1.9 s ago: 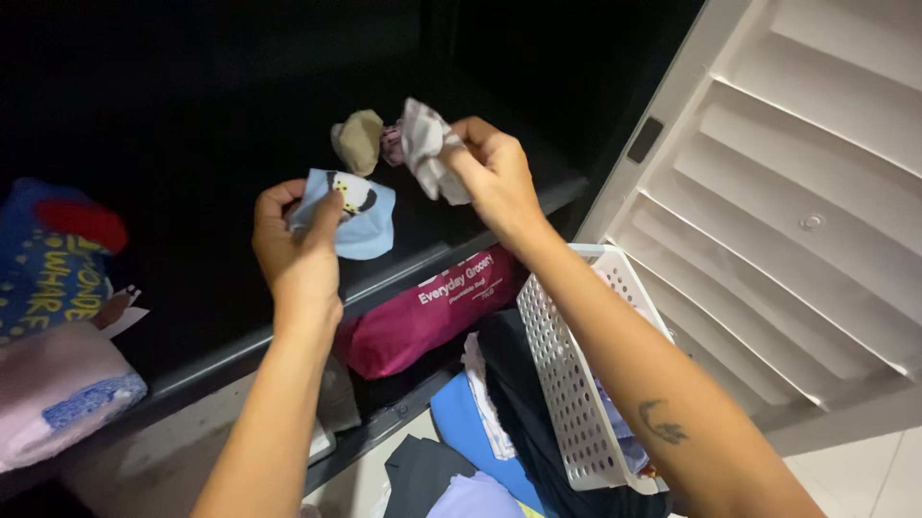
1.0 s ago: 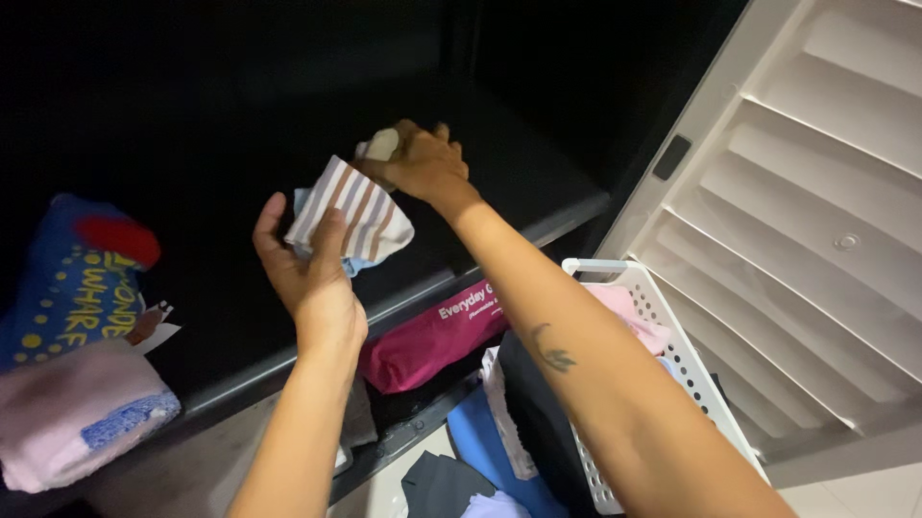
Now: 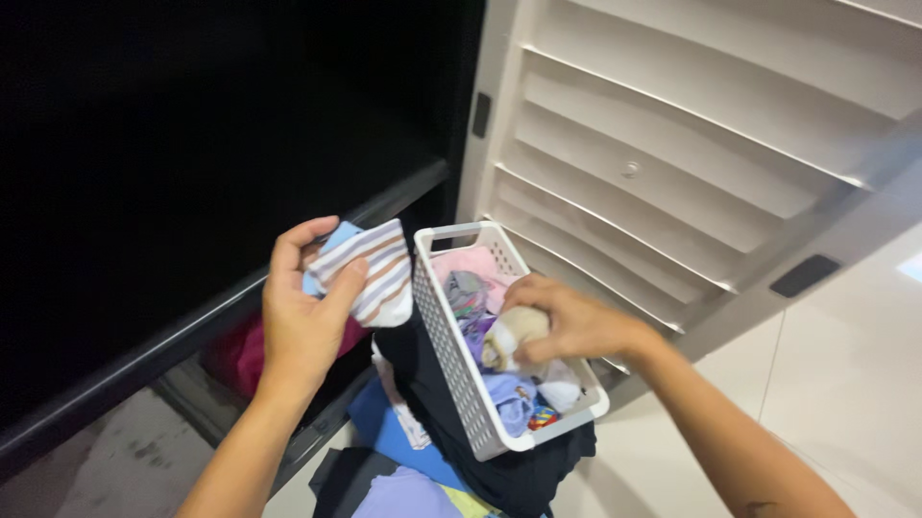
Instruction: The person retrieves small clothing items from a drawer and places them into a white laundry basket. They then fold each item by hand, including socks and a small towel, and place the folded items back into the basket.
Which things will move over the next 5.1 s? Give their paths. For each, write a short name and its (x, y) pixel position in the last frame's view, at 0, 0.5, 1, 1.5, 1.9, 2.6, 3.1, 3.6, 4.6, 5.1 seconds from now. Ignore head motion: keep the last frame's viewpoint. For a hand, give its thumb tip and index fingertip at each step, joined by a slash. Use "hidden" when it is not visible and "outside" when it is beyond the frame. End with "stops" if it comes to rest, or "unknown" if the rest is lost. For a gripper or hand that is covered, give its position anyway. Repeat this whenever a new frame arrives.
light blue panda sock: (337, 239) (357, 239) (352, 240) (456, 247) (487, 294) (496, 301) (489, 313) (474, 317) (447, 325) (419, 351)
white striped sock: (369, 270) (387, 269) (385, 269) (487, 273) (523, 271) (543, 254) (509, 268) (513, 298) (478, 251) (445, 300)
beige and pink rolled socks: (516, 340) (447, 248) (439, 257) (443, 251) (446, 246) (446, 246) (446, 246) (446, 246) hidden hidden
left hand: (360, 264)/(333, 225) (379, 261)/(351, 224) (374, 262)/(348, 231) (482, 270)/(455, 236) (511, 292)/(485, 238) (489, 292)/(486, 246) (481, 281)/(494, 239) (471, 277)/(469, 271) (414, 321)/(406, 275) (382, 334)/(388, 279)
right hand: (527, 356)/(506, 319) (445, 255)/(464, 234) (444, 256)/(445, 236) (497, 270)/(498, 250) (538, 256)/(533, 256) (560, 235)/(563, 220) (504, 258)/(516, 250) (507, 272)/(506, 269) (510, 254)/(530, 232) (464, 292)/(444, 268)

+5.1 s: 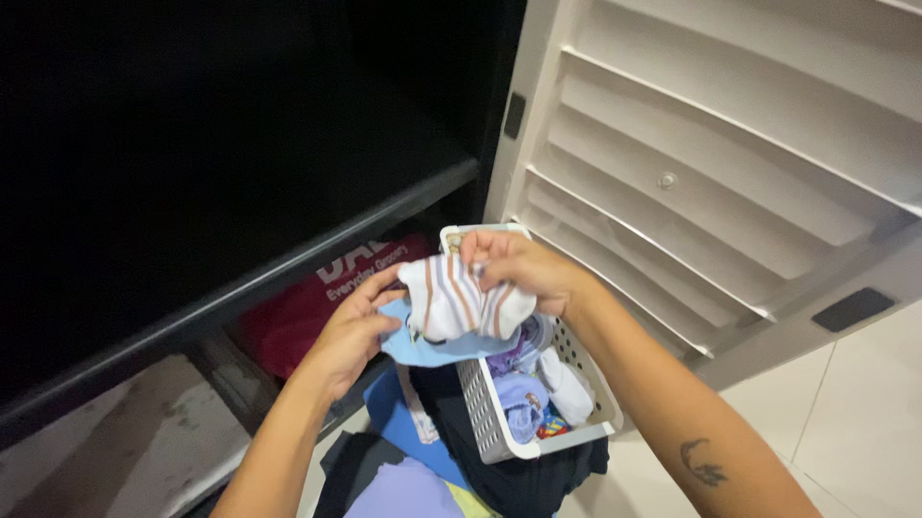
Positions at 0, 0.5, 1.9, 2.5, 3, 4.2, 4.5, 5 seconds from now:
light blue panda sock: (432, 347) (409, 359) (405, 279) (411, 250) (420, 269) (517, 289) (509, 291) (554, 312)
white striped sock: (461, 299) (450, 323) (411, 334) (401, 317) (424, 299) (507, 324) (522, 329) (570, 359)
white plastic basket: (527, 357) (527, 357) (527, 357) (527, 357) (527, 357) (527, 357) (510, 347) (512, 345)
left hand: (397, 326)/(408, 273) (426, 317)/(412, 259) (398, 283)/(404, 269) (371, 256)/(417, 256) (368, 260)/(404, 244) (469, 331)/(477, 291) (465, 334)/(451, 276) (465, 333)/(436, 281)
right hand: (480, 294)/(463, 267) (459, 307)/(441, 279) (447, 268)/(429, 266) (436, 272)/(431, 237) (463, 283)/(439, 268) (530, 297)/(523, 288) (518, 300)/(519, 293) (547, 319)/(565, 329)

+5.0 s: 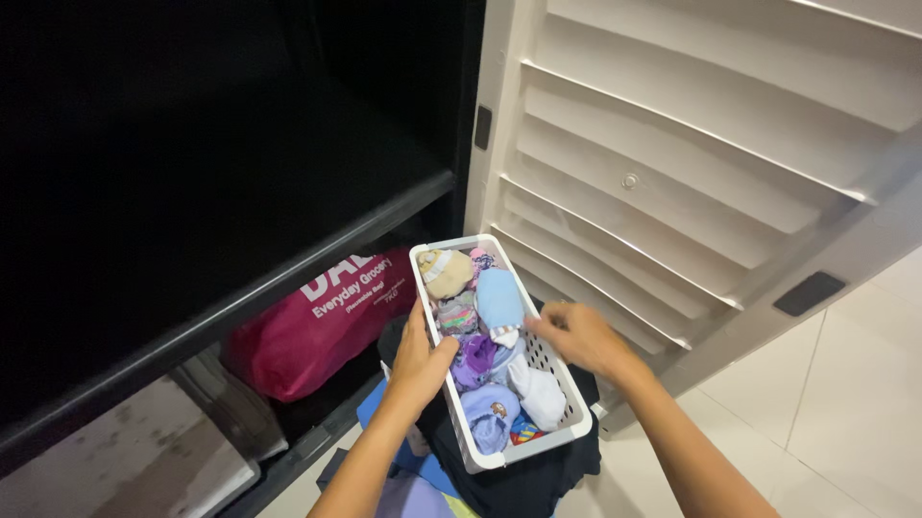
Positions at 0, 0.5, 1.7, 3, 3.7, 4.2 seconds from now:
white plastic basket: (496, 350) (532, 345) (531, 370) stops
blue, red and yellow lettered sock: outside outside (176, 209) (720, 420) (655, 447) (648, 434)
left hand: (449, 340)/(419, 290) (429, 289)/(405, 251) (136, 236)/(127, 182) (553, 340)/(553, 334) (570, 386)/(572, 365) (553, 362)/(552, 344)
right hand: (529, 322)/(548, 331) (581, 312)/(576, 318) (571, 351)/(583, 360) (760, 419)/(734, 371) (666, 437)/(686, 426) (686, 439)/(696, 459)

